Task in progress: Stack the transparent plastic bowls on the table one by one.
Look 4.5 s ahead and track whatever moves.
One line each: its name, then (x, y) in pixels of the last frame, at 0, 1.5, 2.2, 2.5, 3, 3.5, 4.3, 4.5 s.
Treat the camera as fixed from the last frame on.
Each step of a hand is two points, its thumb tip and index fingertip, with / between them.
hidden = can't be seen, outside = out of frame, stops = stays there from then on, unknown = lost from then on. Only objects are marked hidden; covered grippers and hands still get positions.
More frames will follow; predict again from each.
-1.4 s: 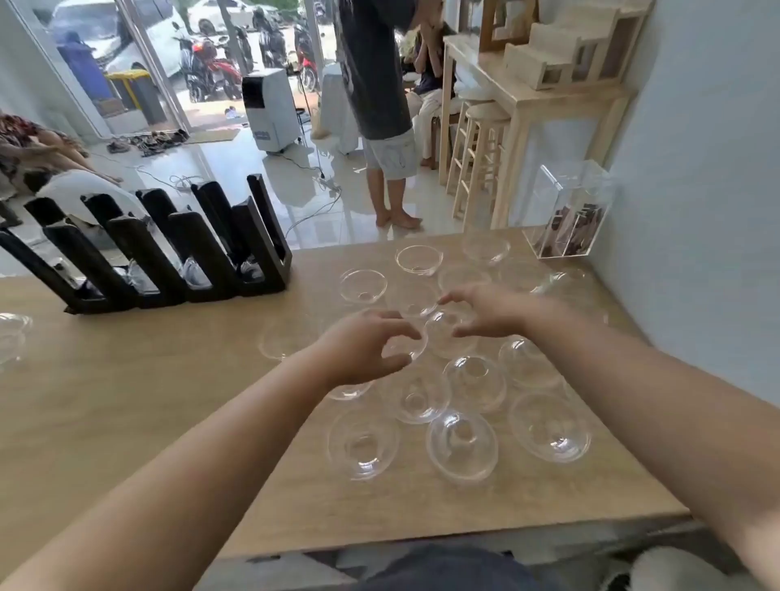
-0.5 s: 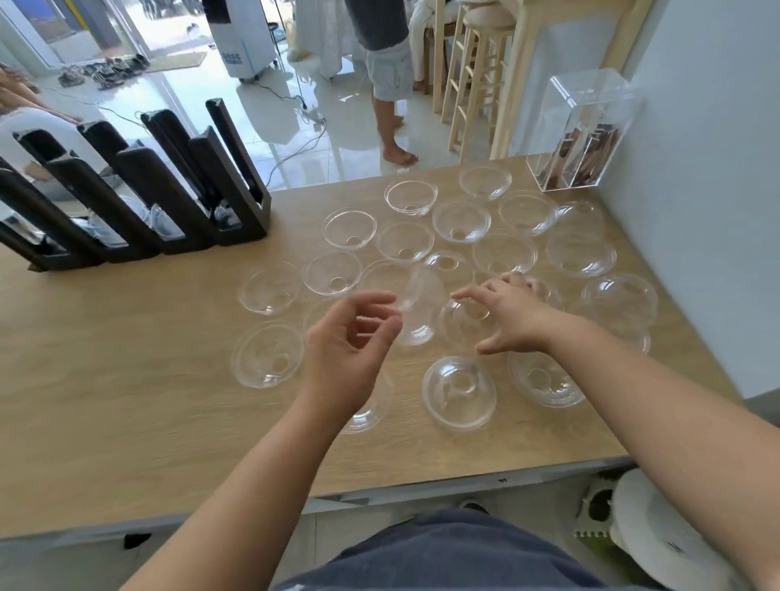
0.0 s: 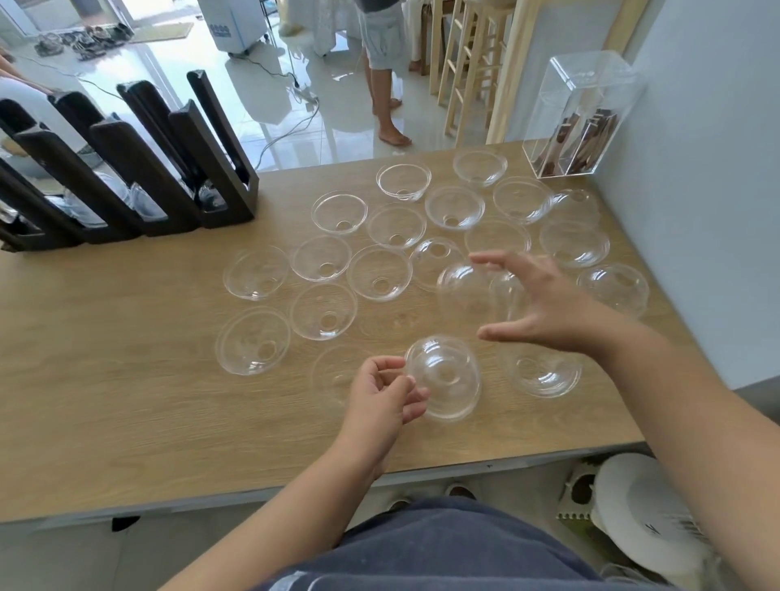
clear plastic bowl: (345, 378) (420, 350) (429, 379) hidden hidden hidden hidden hidden
clear plastic bowl: (541, 366) (528, 358) (442, 359) (426, 370) (425, 373) (425, 373) hidden hidden
clear plastic bowl: (522, 292) (522, 292) (522, 292) (522, 292) (522, 292) (491, 318) (427, 353) (424, 372)
clear plastic bowl: (324, 311) (324, 311) (324, 311) (324, 311) (324, 311) (354, 353) (344, 378) (340, 360)
left hand: (411, 379)/(407, 364) (385, 345)/(388, 328) (396, 366)/(401, 360) (397, 371)/(399, 352) (345, 365)/(336, 330) (337, 350)/(333, 333) (372, 401)/(327, 344) (371, 388)/(322, 329)
right hand: (478, 337)/(468, 257) (520, 396)/(493, 351) (481, 366)/(474, 342) (463, 368)/(463, 355) (513, 321)/(515, 295) (487, 340)/(498, 310) (422, 393)/(430, 321) (418, 407)/(421, 340)

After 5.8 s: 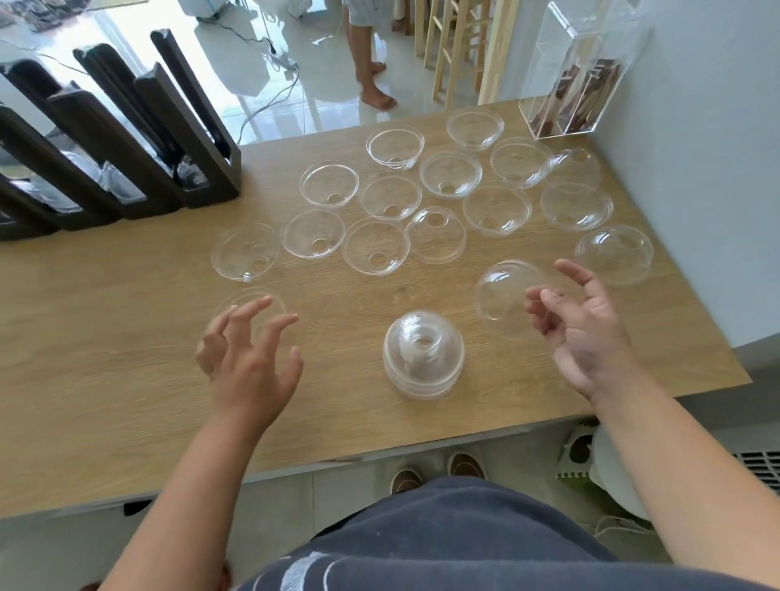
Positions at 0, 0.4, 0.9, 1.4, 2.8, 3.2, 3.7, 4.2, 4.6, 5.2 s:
clear plastic bowl: (514, 299) (508, 319) (501, 302) (406, 355) hidden hidden hidden hidden hidden hidden
clear plastic bowl: (250, 320) (267, 348) (308, 358) (304, 356) (425, 350) (425, 350) hidden hidden hidden hidden
clear plastic bowl: (614, 255) (614, 255) (614, 255) (614, 255) (614, 255) (595, 259) (427, 314) (395, 354) hidden hidden
clear plastic bowl: (246, 252) (246, 252) (246, 252) (246, 252) (246, 252) (292, 291) (303, 327) (314, 324) (416, 331) (423, 343)
left hand: (295, 350)/(290, 322) (287, 350)/(266, 316) (304, 353)/(283, 337) (331, 375)/(277, 327) (286, 310)/(284, 286) (296, 295)/(295, 270) (326, 340)/(278, 296) (347, 345)/(285, 295) (443, 371)/(396, 284) (376, 299)/(383, 271)
right hand: (544, 296)/(557, 264) (510, 310)/(529, 293) (482, 322)/(516, 264) (410, 389)/(407, 311) (584, 285)/(620, 241) (565, 283)/(589, 269) (431, 365)/(433, 284) (418, 386)/(411, 303) (490, 339)/(486, 275) (451, 261)/(450, 218)

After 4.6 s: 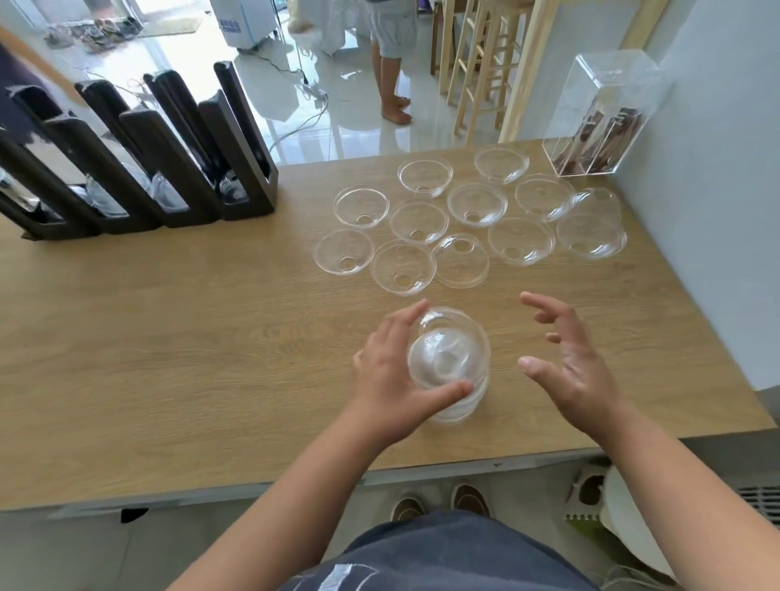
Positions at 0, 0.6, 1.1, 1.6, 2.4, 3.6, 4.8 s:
clear plastic bowl: (459, 261) (459, 261) (484, 292) (515, 292) (451, 362) hidden hidden
clear plastic bowl: (403, 267) (403, 267) (385, 305) (367, 333) (401, 313) (465, 347) (458, 342)
clear plastic bowl: (522, 240) (522, 240) (522, 240) (522, 240) (522, 240) (522, 240) (523, 297)
clear plastic bowl: (344, 251) (344, 251) (344, 251) (344, 251) (344, 251) (344, 251) (355, 323)
left hand: (473, 388)/(432, 301) (408, 316)/(415, 289) (389, 316)/(383, 284) (374, 368)/(332, 313) (425, 342)/(378, 269) (498, 373)/(434, 315) (367, 335)/(329, 326)
right hand: (521, 361)/(519, 300) (481, 286)/(482, 245) (480, 315)/(492, 286) (499, 304)/(553, 261) (453, 391)/(474, 297) (494, 344)/(473, 312) (503, 315)/(525, 267)

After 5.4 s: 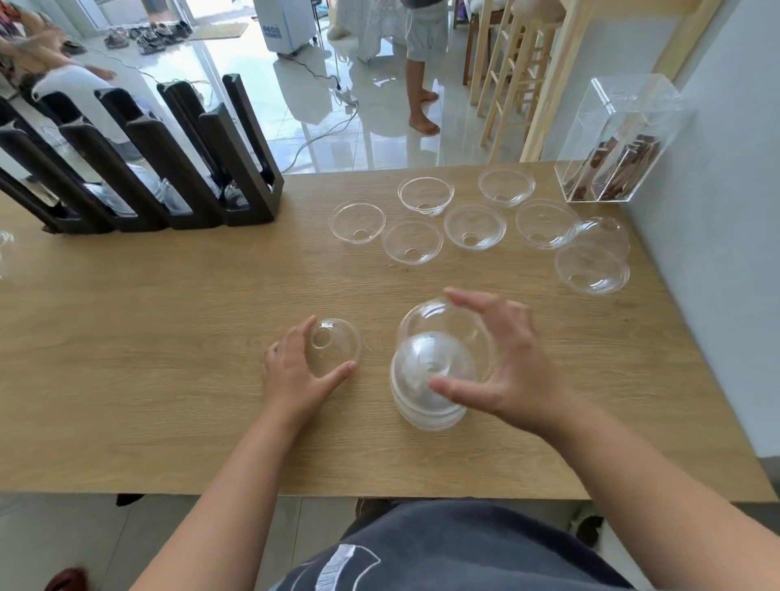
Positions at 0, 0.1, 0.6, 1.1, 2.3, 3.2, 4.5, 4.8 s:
clear plastic bowl: (446, 342) (436, 362) (440, 371) hidden hidden hidden hidden hidden
clear plastic bowl: (330, 347) (334, 342) (405, 333) (442, 368) (443, 368) (443, 368) hidden hidden
clear plastic bowl: (592, 268) (592, 268) (592, 268) (592, 268) (593, 266) (534, 330) (442, 370) hidden
clear plastic bowl: (412, 241) (412, 241) (412, 241) (412, 241) (412, 241) (377, 331) (417, 339) (440, 368)
left hand: (354, 362)/(312, 316) (356, 358)/(312, 312) (434, 365)/(392, 288) (465, 403)/(442, 324) (411, 313)/(399, 271) (379, 313)/(373, 298) (447, 382)/(404, 299) (467, 405)/(432, 326)
right hand: (434, 386)/(447, 292) (423, 406)/(427, 316) (466, 398)/(478, 303) (558, 331)/(558, 280) (587, 299)/(581, 270) (510, 352)/(543, 299) (489, 365)/(490, 290) (534, 339)/(532, 284)

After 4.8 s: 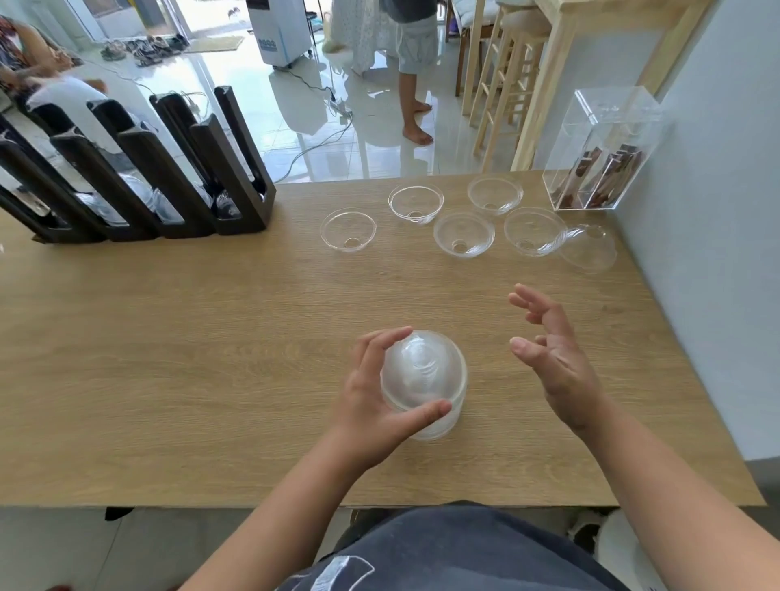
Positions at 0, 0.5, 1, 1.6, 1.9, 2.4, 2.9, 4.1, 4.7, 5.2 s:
clear plastic bowl: (349, 230) (349, 230) (346, 229) (363, 325) (360, 333) (335, 300) (422, 364) hidden hidden hidden
clear plastic bowl: (464, 234) (464, 234) (468, 249) (475, 306) (479, 312) (499, 305) (498, 260) (424, 368) stops
clear plastic bowl: hidden hidden hidden hidden hidden (492, 316) (492, 316) (482, 322) (490, 313) (492, 296)
clear plastic bowl: (416, 203) (416, 203) (416, 203) (416, 203) (416, 203) (416, 203) (416, 203) (416, 203) (419, 205) (355, 308)
left hand: (448, 409)/(414, 331) (373, 289)/(367, 267) (355, 276)/(358, 239) (339, 331)/(332, 316) (390, 356)/(341, 299) (363, 317)/(305, 273) (449, 398)/(410, 317) (391, 264)/(394, 245) (423, 229)/(430, 204) (376, 331)/(345, 283)
right hand: (513, 343)/(511, 289) (469, 298)/(460, 277) (481, 292)/(461, 285) (499, 306)/(500, 296) (454, 338)/(494, 284) (475, 320)/(514, 276) (483, 291)/(524, 227) (470, 333)/(492, 287) (474, 336)/(503, 293) (485, 318)/(512, 271)

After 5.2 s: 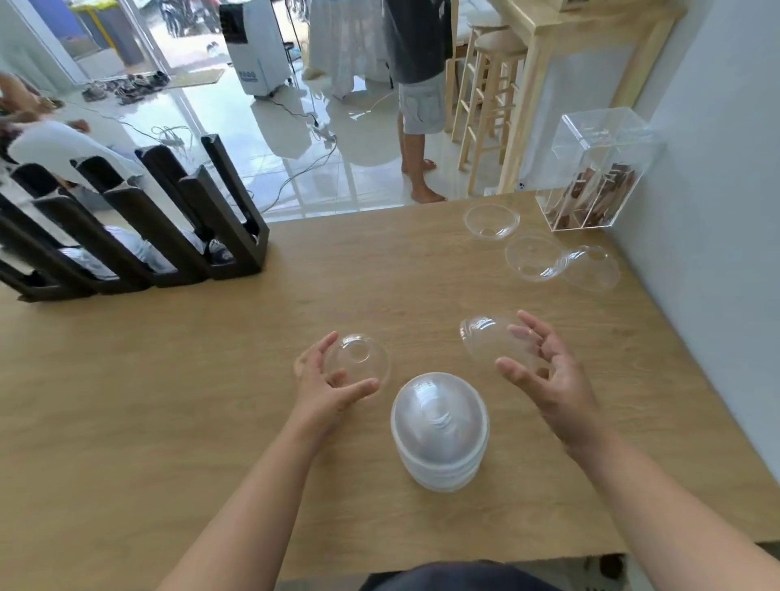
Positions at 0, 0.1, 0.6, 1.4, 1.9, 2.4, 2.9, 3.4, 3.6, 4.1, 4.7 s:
clear plastic bowl: (500, 344) (481, 354) (434, 429) hidden hidden hidden hidden hidden hidden hidden hidden
clear plastic bowl: (356, 362) (351, 371) (322, 378) (427, 421) (433, 431) (442, 417) (442, 417) (442, 417) (442, 417) hidden hidden
clear plastic bowl: (536, 257) (536, 257) (536, 257) (536, 257) (536, 257) (509, 263) (514, 331) (515, 335) (500, 316) (436, 425) (438, 430)
clear plastic bowl: (491, 221) (491, 221) (491, 221) (491, 221) (491, 221) (491, 221) (491, 221) (405, 319) (373, 363) (345, 401) (406, 401)
left hand: (380, 383)/(342, 333) (376, 395)/(338, 338) (355, 395)/(293, 342) (459, 468)/(408, 371) (462, 472)/(410, 375) (439, 286)/(437, 265) (462, 264)/(471, 241) (396, 306)/(389, 291) (387, 361)/(361, 325) (370, 434)/(341, 370) (439, 441)/(399, 345)
right hand: (496, 368)/(515, 312) (483, 391)/(495, 312) (430, 475)/(419, 380) (444, 493)/(472, 392) (518, 364)/(517, 336) (519, 289)/(510, 273) (547, 326)/(543, 323) (492, 354)/(526, 310) (485, 333)/(515, 290) (426, 480)/(419, 376) (519, 379)/(499, 321)

